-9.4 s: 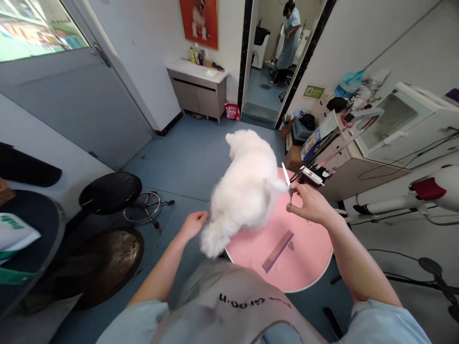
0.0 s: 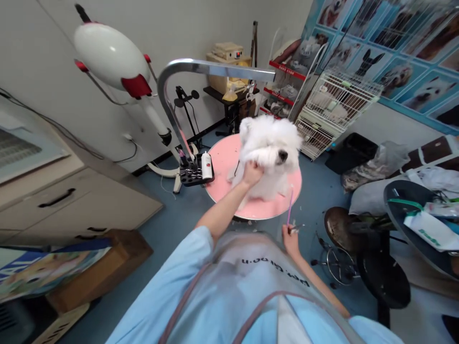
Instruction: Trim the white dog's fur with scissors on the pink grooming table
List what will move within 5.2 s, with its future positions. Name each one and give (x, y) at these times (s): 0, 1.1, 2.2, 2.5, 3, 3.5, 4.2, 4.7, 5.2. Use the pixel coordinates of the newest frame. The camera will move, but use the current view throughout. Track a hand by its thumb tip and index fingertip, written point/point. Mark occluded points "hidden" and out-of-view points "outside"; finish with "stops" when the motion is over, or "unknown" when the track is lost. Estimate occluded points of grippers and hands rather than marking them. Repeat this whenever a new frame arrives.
steel grooming scissors: (295, 227) (285, 230) (263, 232) (256, 220) (275, 203) (274, 185) (275, 187) (275, 198) (273, 183)
purple metal comb: (290, 207) (267, 211) (257, 219) (255, 205) (258, 196) stops
right hand: (283, 225)/(283, 232) (284, 217)/(280, 218) (267, 224)/(265, 225) (265, 218)/(263, 218) (268, 208)/(274, 205) (274, 194)/(276, 191) (274, 198)/(274, 193) (272, 201)/(274, 195) (272, 195)/(274, 191)

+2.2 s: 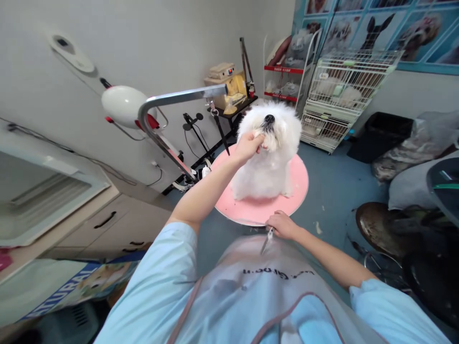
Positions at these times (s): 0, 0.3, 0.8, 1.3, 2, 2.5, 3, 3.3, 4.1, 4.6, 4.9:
steel grooming scissors: (268, 239) (263, 226) (280, 206) (274, 188) (276, 190) (278, 201) (273, 186) (277, 187) (280, 192) (282, 189) (279, 194)
purple metal comb: (255, 226) (256, 211) (260, 203) stops
left hand: (263, 137)/(264, 145) (257, 131)/(256, 139) (263, 132)/(258, 142) (268, 130)/(262, 140) (268, 137)/(264, 146) (264, 133)/(260, 143) (265, 131)/(260, 142) (266, 132)/(261, 142) (268, 134)/(264, 142) (270, 137)/(267, 147) (269, 137)/(267, 147)
right hand: (271, 230)/(270, 231) (272, 223)/(271, 224) (273, 212)/(280, 209) (275, 198)/(278, 194) (276, 202)/(276, 197) (275, 205)/(277, 198) (274, 199)/(276, 194) (271, 201)/(276, 194) (278, 200)/(278, 195) (274, 199)/(279, 193) (275, 198)/(277, 193)

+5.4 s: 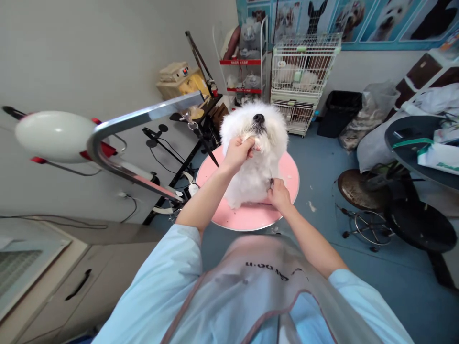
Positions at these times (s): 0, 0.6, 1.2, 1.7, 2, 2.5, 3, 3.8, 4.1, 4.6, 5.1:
steel grooming scissors: (271, 182) (273, 181) (270, 179) (276, 187) (273, 182) (271, 179) (272, 181) (276, 206) (240, 217) (239, 195) (239, 201)
left hand: (256, 137)/(256, 149) (252, 138)/(253, 147) (250, 136)/(253, 143) (253, 136)/(255, 143) (251, 135)/(252, 142) (248, 135)/(247, 142) (249, 137)/(249, 144) (256, 133)/(253, 141) (264, 135)/(259, 144) (267, 138)/(261, 145) (269, 142)/(262, 150)
right hand: (272, 191)/(273, 183) (270, 192)/(272, 184) (275, 188)/(271, 181) (277, 193)/(274, 187) (274, 189)/(271, 183) (268, 192)/(269, 184) (274, 191)/(271, 183) (274, 212)/(273, 207) (236, 220)/(239, 216) (231, 201)/(237, 198) (235, 202)/(239, 198)

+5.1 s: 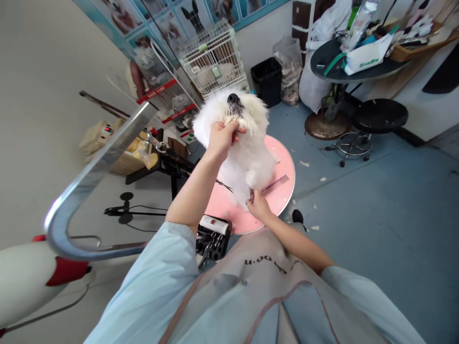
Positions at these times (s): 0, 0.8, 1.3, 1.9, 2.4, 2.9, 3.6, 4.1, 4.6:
steel grooming scissors: (251, 195) (248, 187) (251, 195) (245, 192) (250, 184) (246, 189) (246, 187) (245, 178) (252, 199)
left hand: (239, 117)/(239, 128) (243, 124)/(244, 132) (241, 122)/(243, 131) (241, 126)/(244, 132) (236, 125)/(238, 130) (233, 127)/(234, 134) (232, 129)/(234, 135) (230, 126)/(235, 134) (230, 125)/(232, 136)
right hand: (249, 198)/(249, 193) (245, 195)/(249, 189) (249, 203)/(250, 198) (241, 200)/(245, 194) (247, 192)/(248, 187) (241, 194)/(245, 188) (241, 191)/(243, 186) (241, 189)/(244, 184) (246, 204)/(249, 198)

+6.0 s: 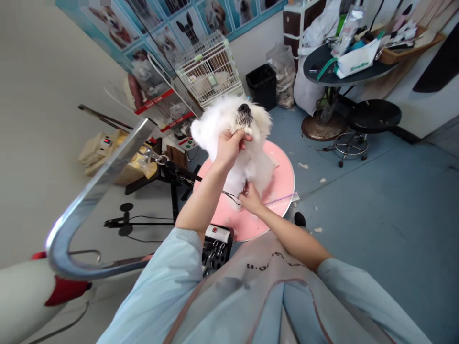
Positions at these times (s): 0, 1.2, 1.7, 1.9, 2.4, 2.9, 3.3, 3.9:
steel grooming scissors: (245, 187) (247, 196) (248, 187) (249, 195) (250, 189) (248, 188) (248, 184) (252, 196)
left hand: (245, 129)/(245, 138) (238, 132)/(239, 139) (236, 131)/(237, 139) (237, 132)/(237, 140) (237, 132)/(240, 138) (242, 127)/(243, 134) (246, 123)/(247, 130) (256, 126)/(256, 131)
right hand: (238, 197)/(241, 192) (244, 200)/(246, 195) (244, 198)/(248, 193) (245, 199)/(248, 194) (246, 198)/(248, 192) (245, 201)/(248, 193) (247, 196)/(250, 188) (244, 205)/(251, 198)

